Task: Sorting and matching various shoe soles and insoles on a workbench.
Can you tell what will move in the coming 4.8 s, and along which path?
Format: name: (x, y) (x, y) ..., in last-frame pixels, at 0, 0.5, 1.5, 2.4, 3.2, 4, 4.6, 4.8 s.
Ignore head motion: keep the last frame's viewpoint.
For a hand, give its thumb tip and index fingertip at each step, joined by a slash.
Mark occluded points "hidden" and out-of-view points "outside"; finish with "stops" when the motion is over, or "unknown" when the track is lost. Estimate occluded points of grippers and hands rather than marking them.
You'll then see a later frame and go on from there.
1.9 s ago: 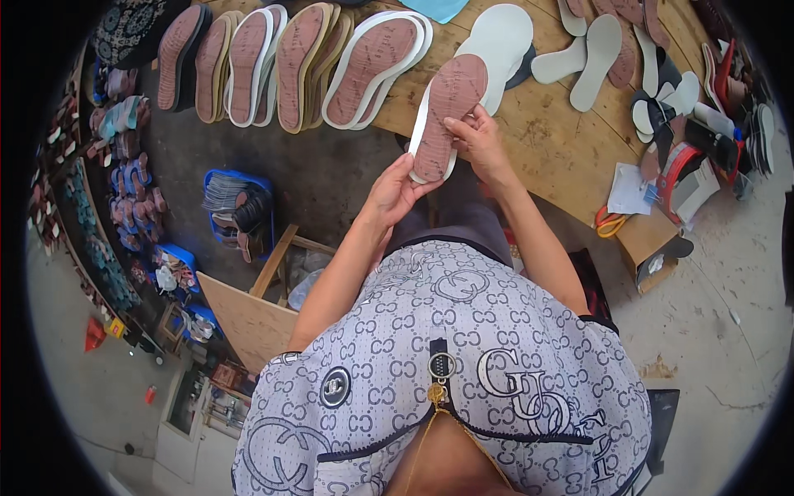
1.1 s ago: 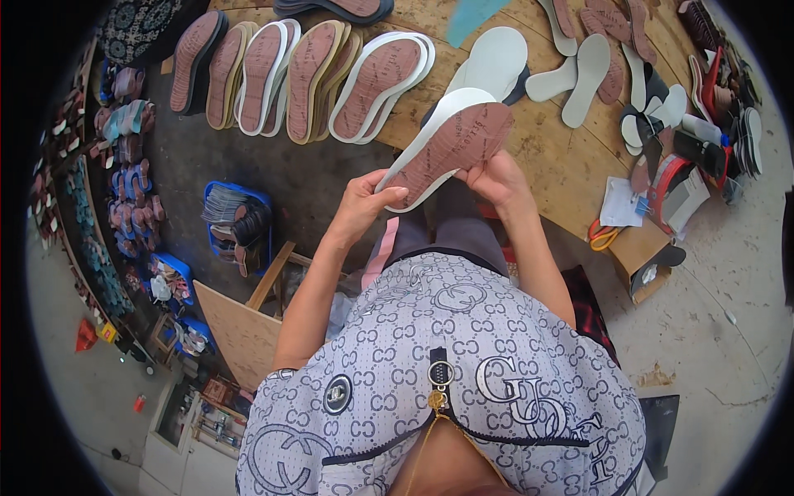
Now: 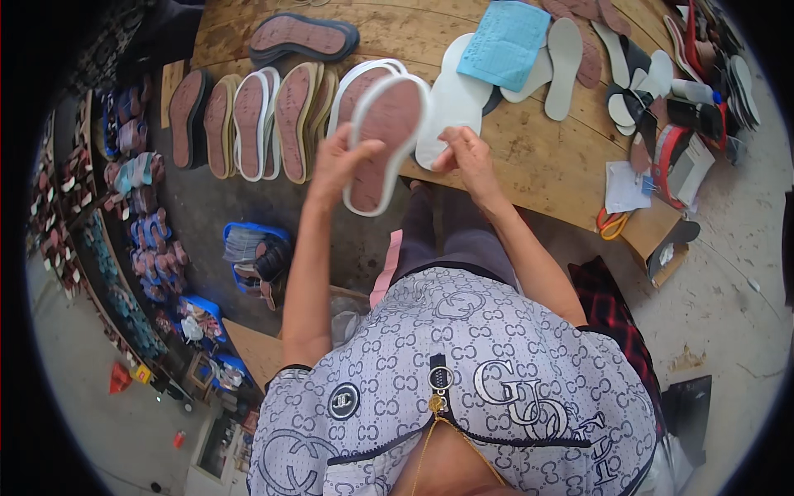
pink printed insole: (385, 139) (354, 115) stops
white sole-shaped cover: (387, 140) (356, 116) stops
light blue paper note: (504, 45) (504, 45) (523, 175) (552, 171) (614, 193) (630, 202) (620, 211) (629, 215)
white papers with blue binder clip: (627, 186) (627, 186) (627, 186) (618, 180) (632, 172) (664, 167) (646, 191) (650, 194)
left hand: (380, 147)/(377, 131) (444, 132)/(441, 139) (518, 155)/(520, 153) (551, 151)/(547, 148) (627, 178)/(622, 167) (649, 196)/(665, 150) (628, 197)/(629, 174) (630, 199)/(631, 182)
right hand: (447, 132)/(445, 141) (466, 132)/(469, 137) (586, 200)/(584, 196) (643, 161)/(650, 165) (659, 176)/(654, 179) (689, 204)/(674, 178) (678, 206)/(667, 181) (684, 211)/(672, 184)

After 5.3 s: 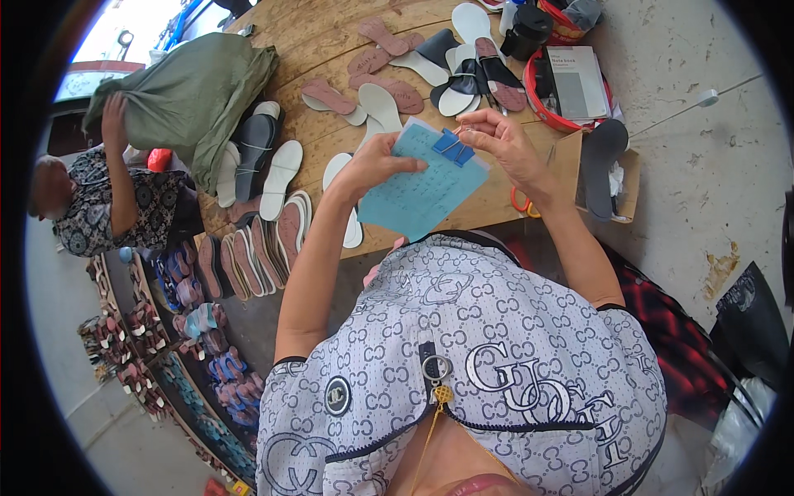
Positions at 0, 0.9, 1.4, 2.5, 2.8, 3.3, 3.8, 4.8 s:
light blue paper note: (422, 184) (482, 158) stops
white papers with blue binder clip: (452, 151) (515, 152) stops
pink printed insole: (380, 108) (377, 119) (387, 105) (330, 279) (307, 301) (299, 305) (296, 307) (301, 283)
left hand: (422, 167)/(425, 153) (346, 234)/(334, 232) (345, 234)/(339, 235) (322, 268)/(330, 257) (297, 293)/(306, 280) (295, 301)/(299, 286) (299, 299)/(298, 289) (334, 299)/(329, 277)
right hand: (467, 136)/(460, 124) (400, 153)/(411, 135) (404, 125)/(411, 104) (365, 282)/(367, 270) (341, 293)/(344, 284) (322, 302)/(326, 288) (318, 305)/(322, 293) (336, 284)/(339, 279)

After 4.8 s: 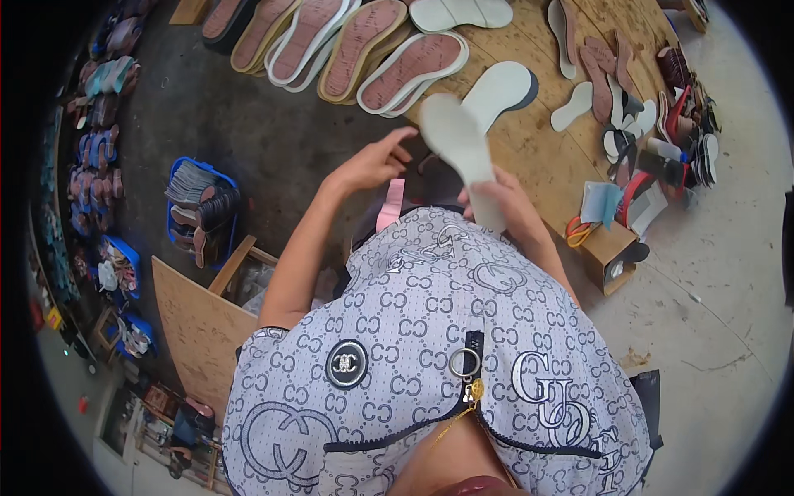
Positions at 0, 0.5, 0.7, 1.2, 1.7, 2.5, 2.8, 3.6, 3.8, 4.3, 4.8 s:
pink printed insole: (463, 151) (538, 139) (531, 134) (496, 103) (473, 115) (470, 147) (469, 162) (475, 125) (416, 76) (404, 68) (404, 68)
white sole-shaped cover: (495, 93) (485, 97) (484, 98) (465, 106) (457, 114) (465, 131) (471, 157) (479, 127) (420, 78) (406, 71) (406, 71)
white sole-shaped cover: hidden hidden hidden hidden (524, 88) (524, 88) (524, 88) (524, 88) (524, 88) (511, 93) (500, 111)
left hand: (407, 176)/(410, 145) (451, 129)/(443, 116) (448, 128)/(443, 123) (442, 141)/(444, 138) (441, 142)/(450, 143) (430, 174)/(432, 166) (449, 180)/(449, 179) (471, 133)/(473, 119) (418, 78)/(416, 68) (437, 114)/(440, 131) (458, 141)/(454, 140)
right hand: (482, 184)/(470, 175) (527, 157)/(521, 152) (526, 153)/(518, 147) (496, 115)/(495, 103) (477, 124)/(475, 116) (507, 135)/(485, 124) (520, 145)/(492, 134) (499, 127)/(492, 132) (491, 128)/(494, 127) (470, 123)/(472, 123) (562, 108)/(576, 113)

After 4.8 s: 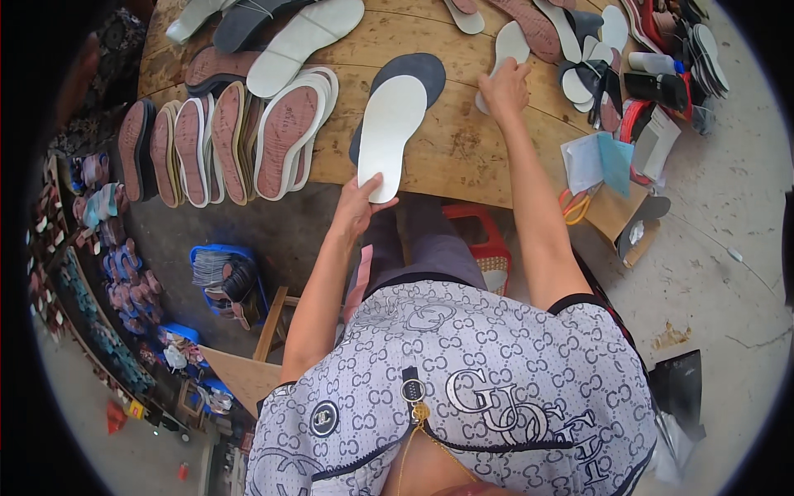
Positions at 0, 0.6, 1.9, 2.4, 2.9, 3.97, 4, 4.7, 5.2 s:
pink printed insole: (506, 60) (501, 122) (399, 148) (386, 196) (381, 231) hidden hidden (279, 134) (282, 116)
white sole-shaped cover: (388, 134) (383, 145) (369, 169) (368, 185) (377, 225) (344, 206) (344, 206) (281, 136) (284, 118)
pink printed insole: hidden (519, 77) (485, 87) stops
dark gray sole-shaped cover: (409, 77) (409, 77) (409, 77) (409, 77) (409, 77) (409, 77) (409, 77) (394, 107) (424, 117)
left hand: (380, 173)/(382, 168) (369, 189)/(377, 186) (376, 201)/(378, 189) (341, 246)/(344, 228) (364, 251)/(368, 237) (338, 203)/(361, 218) (335, 201)/(357, 218) (374, 147)/(349, 136) (300, 156)/(260, 130)
right hand: (488, 71)/(511, 66) (512, 124)/(501, 111) (408, 180)/(408, 179) (419, 172)/(389, 170) (435, 194)/(394, 192) (350, 101)/(356, 83) (365, 84)/(374, 69) (389, 154)/(406, 143) (435, 157)/(456, 141)

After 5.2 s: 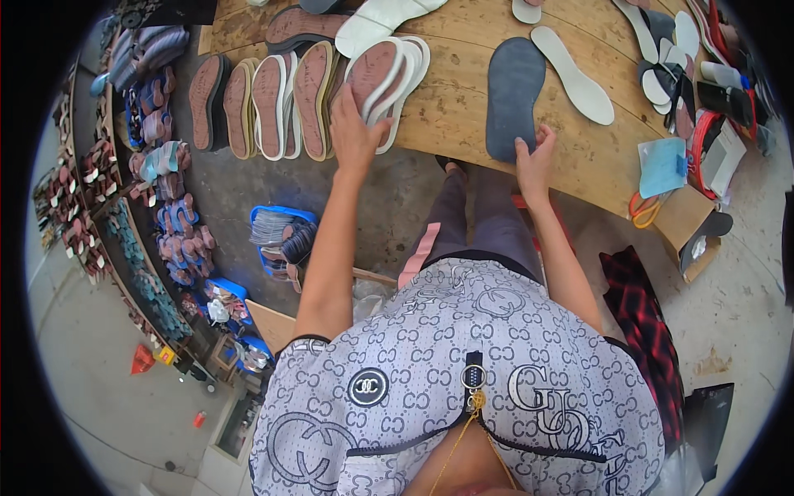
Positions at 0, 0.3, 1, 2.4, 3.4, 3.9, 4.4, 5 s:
pink printed insole: (371, 77) (357, 79) (370, 95) stops
white sole-shaped cover: (373, 79) (355, 80) (373, 97) stops
pink printed insole: (573, 76) (573, 76) (573, 76) (633, 87) (527, 144) (515, 203) (527, 248) (490, 181)
dark gray sole-shaped cover: (514, 98) (515, 98) (513, 99) (510, 114) (500, 132) (496, 184) (522, 230) (487, 176)
left hand: (388, 117)/(349, 86) (374, 118)/(351, 78) (489, 158)/(479, 138) (493, 174)/(496, 171) (503, 195)/(504, 179) (467, 248)/(470, 227) (511, 273)/(517, 256) (491, 197)/(487, 168)
right hand: (522, 139)/(543, 126) (448, 119)/(447, 110) (515, 145)/(533, 140) (622, 100)/(627, 86) (534, 169)/(516, 187) (564, 176)/(530, 172) (598, 213)/(558, 216) (503, 161)/(496, 157)

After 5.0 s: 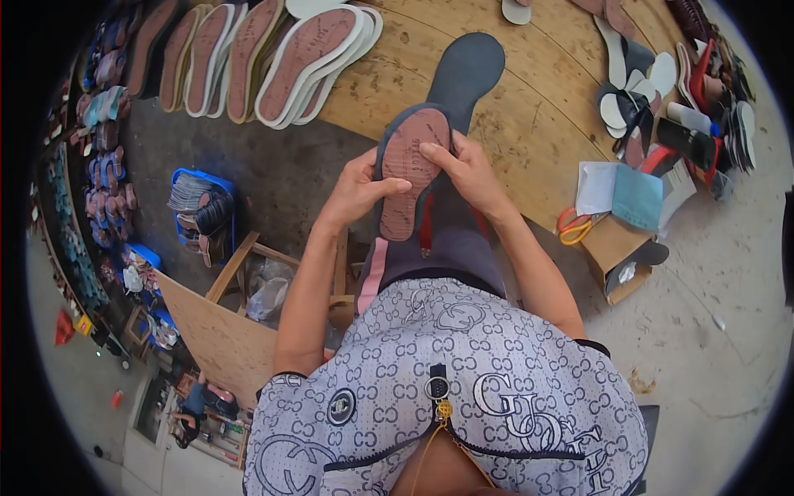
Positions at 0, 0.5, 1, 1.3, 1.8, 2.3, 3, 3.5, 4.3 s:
pink printed insole: (409, 167) (392, 128) (377, 95) (379, 88) stops
dark gray sole-shaped cover: (407, 161) (409, 188) (380, 98) (381, 91) stops
dark gray sole-shaped cover: (463, 77) (463, 77) (470, 96) (476, 94) (478, 96) (478, 91) (485, 132) (485, 135) (464, 150)
pink printed insole: hidden hidden hidden hidden outside outside outside (612, 87) (505, 153)
left hand: (407, 184)/(409, 153) (424, 142)/(442, 152) (370, 81)/(358, 65) (397, 123)/(407, 131) (461, 156)/(438, 130) (480, 148)/(458, 129) (452, 161)/(455, 161) (444, 167)/(452, 166) (442, 180)/(453, 180)
right hand: (427, 147)/(421, 143) (388, 96)/(388, 70) (458, 137)/(462, 126) (471, 129)/(470, 128) (482, 129)/(481, 133) (587, 95)/(588, 94) (558, 14)/(593, 7) (595, 93)/(604, 78) (487, 162)/(490, 156)

